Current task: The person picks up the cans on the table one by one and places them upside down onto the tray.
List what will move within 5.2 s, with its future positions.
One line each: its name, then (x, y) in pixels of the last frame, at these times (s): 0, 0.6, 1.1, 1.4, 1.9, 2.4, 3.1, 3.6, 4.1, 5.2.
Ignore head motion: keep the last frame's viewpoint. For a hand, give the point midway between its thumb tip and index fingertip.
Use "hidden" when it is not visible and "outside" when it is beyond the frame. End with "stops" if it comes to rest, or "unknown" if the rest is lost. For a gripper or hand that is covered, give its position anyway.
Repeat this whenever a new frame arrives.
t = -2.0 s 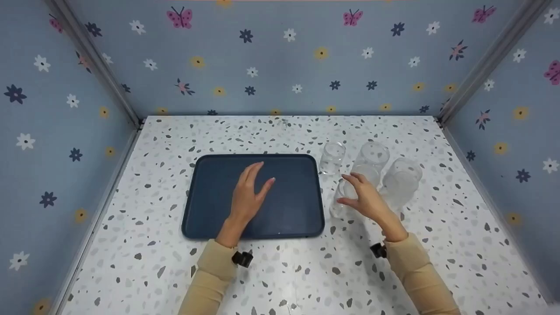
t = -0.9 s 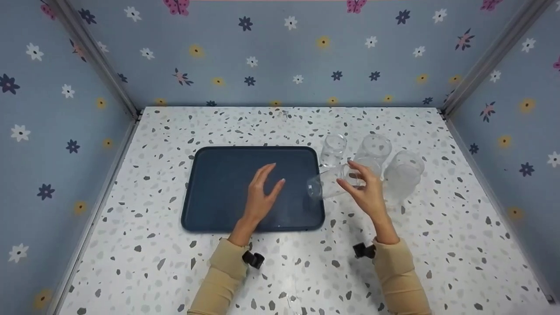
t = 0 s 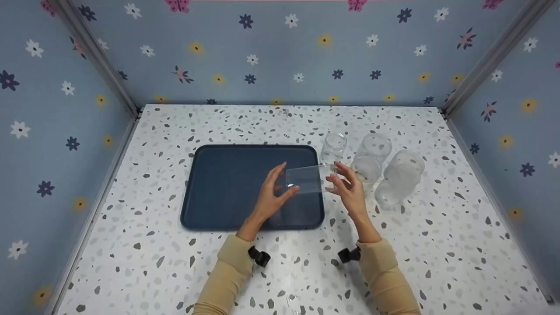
tall slim clear plastic can: (309, 179) (304, 178) (299, 176) (292, 171) (271, 166) (256, 163) (241, 161) (224, 156) (213, 152) (209, 151)
left hand: (284, 171) (283, 172) (278, 170) (270, 164) (253, 157) (241, 151) (229, 146) (217, 139) (208, 135) (204, 133)
right hand: (328, 165) (321, 166) (314, 163) (311, 155) (315, 139) (318, 132) (321, 133) stops

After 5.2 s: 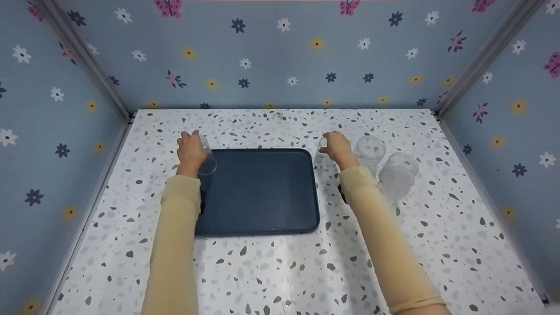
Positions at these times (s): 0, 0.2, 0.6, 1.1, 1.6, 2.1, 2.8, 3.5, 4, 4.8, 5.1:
small clear plastic can: (326, 152) (326, 152) (326, 152) (327, 153) (328, 151) (317, 145) (298, 146) (288, 151) (285, 152) (260, 157) (255, 158)
left hand: (197, 138) (198, 137) (198, 134) (202, 129) (221, 121) (241, 126) (258, 132) (266, 138) (265, 138) (249, 140) (249, 140)
right hand: (315, 139) (315, 139) (315, 139) (316, 139) (319, 139) (315, 131) (307, 134) (300, 140) (299, 141) (312, 146) (322, 149)

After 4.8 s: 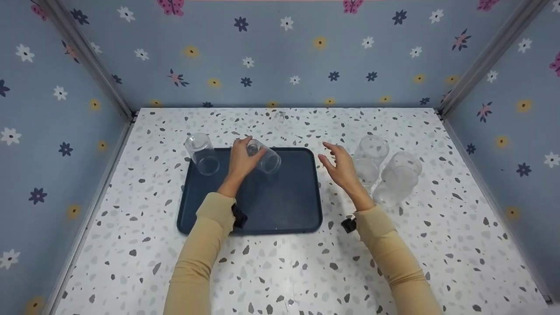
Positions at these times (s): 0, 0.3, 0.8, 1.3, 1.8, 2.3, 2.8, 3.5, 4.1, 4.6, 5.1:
small clear plastic can: (263, 157) (258, 157) (252, 155) stops
wide clear plastic can: (363, 174) (363, 174) (363, 174) (360, 176) (359, 174) (359, 175) (359, 175) (351, 172) (337, 157) (323, 158) (315, 161)
left hand: (252, 139) (251, 139) (252, 138) (255, 140) (255, 141) (255, 141) (256, 140) (254, 135) (262, 128) (274, 136) (284, 144)
right hand: (315, 145) (325, 149) (338, 155) (346, 157) (348, 158) (349, 160) (348, 160) (344, 155) (335, 146) (327, 146) (322, 149)

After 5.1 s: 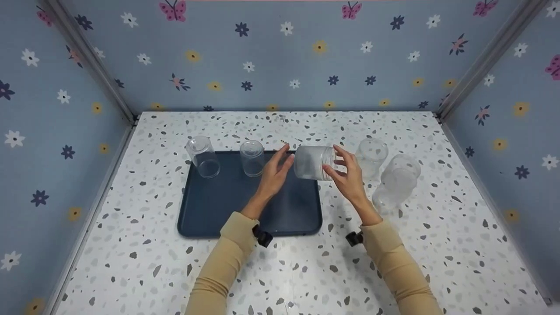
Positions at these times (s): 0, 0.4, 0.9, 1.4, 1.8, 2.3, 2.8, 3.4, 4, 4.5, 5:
wide clear plastic can: (315, 163) (309, 164) (308, 165) (305, 161) (300, 160) (296, 158) stops
left hand: (284, 147) (287, 150) (287, 150) (287, 144) (286, 144) (290, 144) (294, 145) (296, 147) unknown
right hand: (322, 152) (320, 153) (319, 153) (328, 148) (343, 148) (364, 149) (377, 156) (383, 164) (388, 169) stops

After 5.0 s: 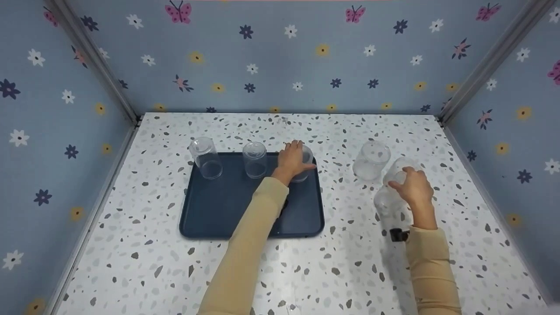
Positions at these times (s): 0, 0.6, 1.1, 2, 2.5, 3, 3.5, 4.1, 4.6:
large tall clear plastic can: (395, 192) (385, 190) (366, 182) (343, 179) (333, 181) (324, 182) (314, 184) (289, 191) (274, 196)
left hand: (302, 149) (302, 142) (301, 142) (311, 159) (312, 168) (305, 172) (298, 174) (276, 181) (264, 185)
right hand: (391, 172) (387, 171) (375, 164) (356, 163) (348, 166) (339, 167) (334, 166) (354, 154) (363, 148)

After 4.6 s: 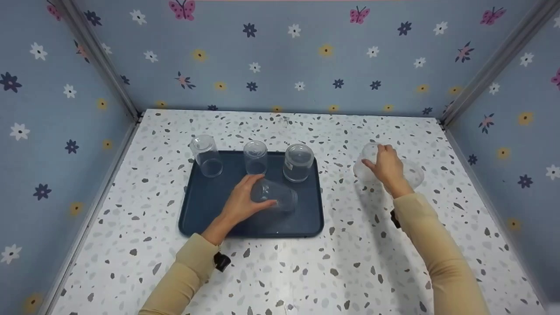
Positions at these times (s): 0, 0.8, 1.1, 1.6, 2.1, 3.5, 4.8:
large tall clear plastic can: (274, 195) (250, 196) (237, 196) (218, 197) (202, 195) (194, 194) (193, 195)
left hand: (264, 184) (244, 184) (232, 185) (217, 184) (201, 182) (196, 182) (214, 169)

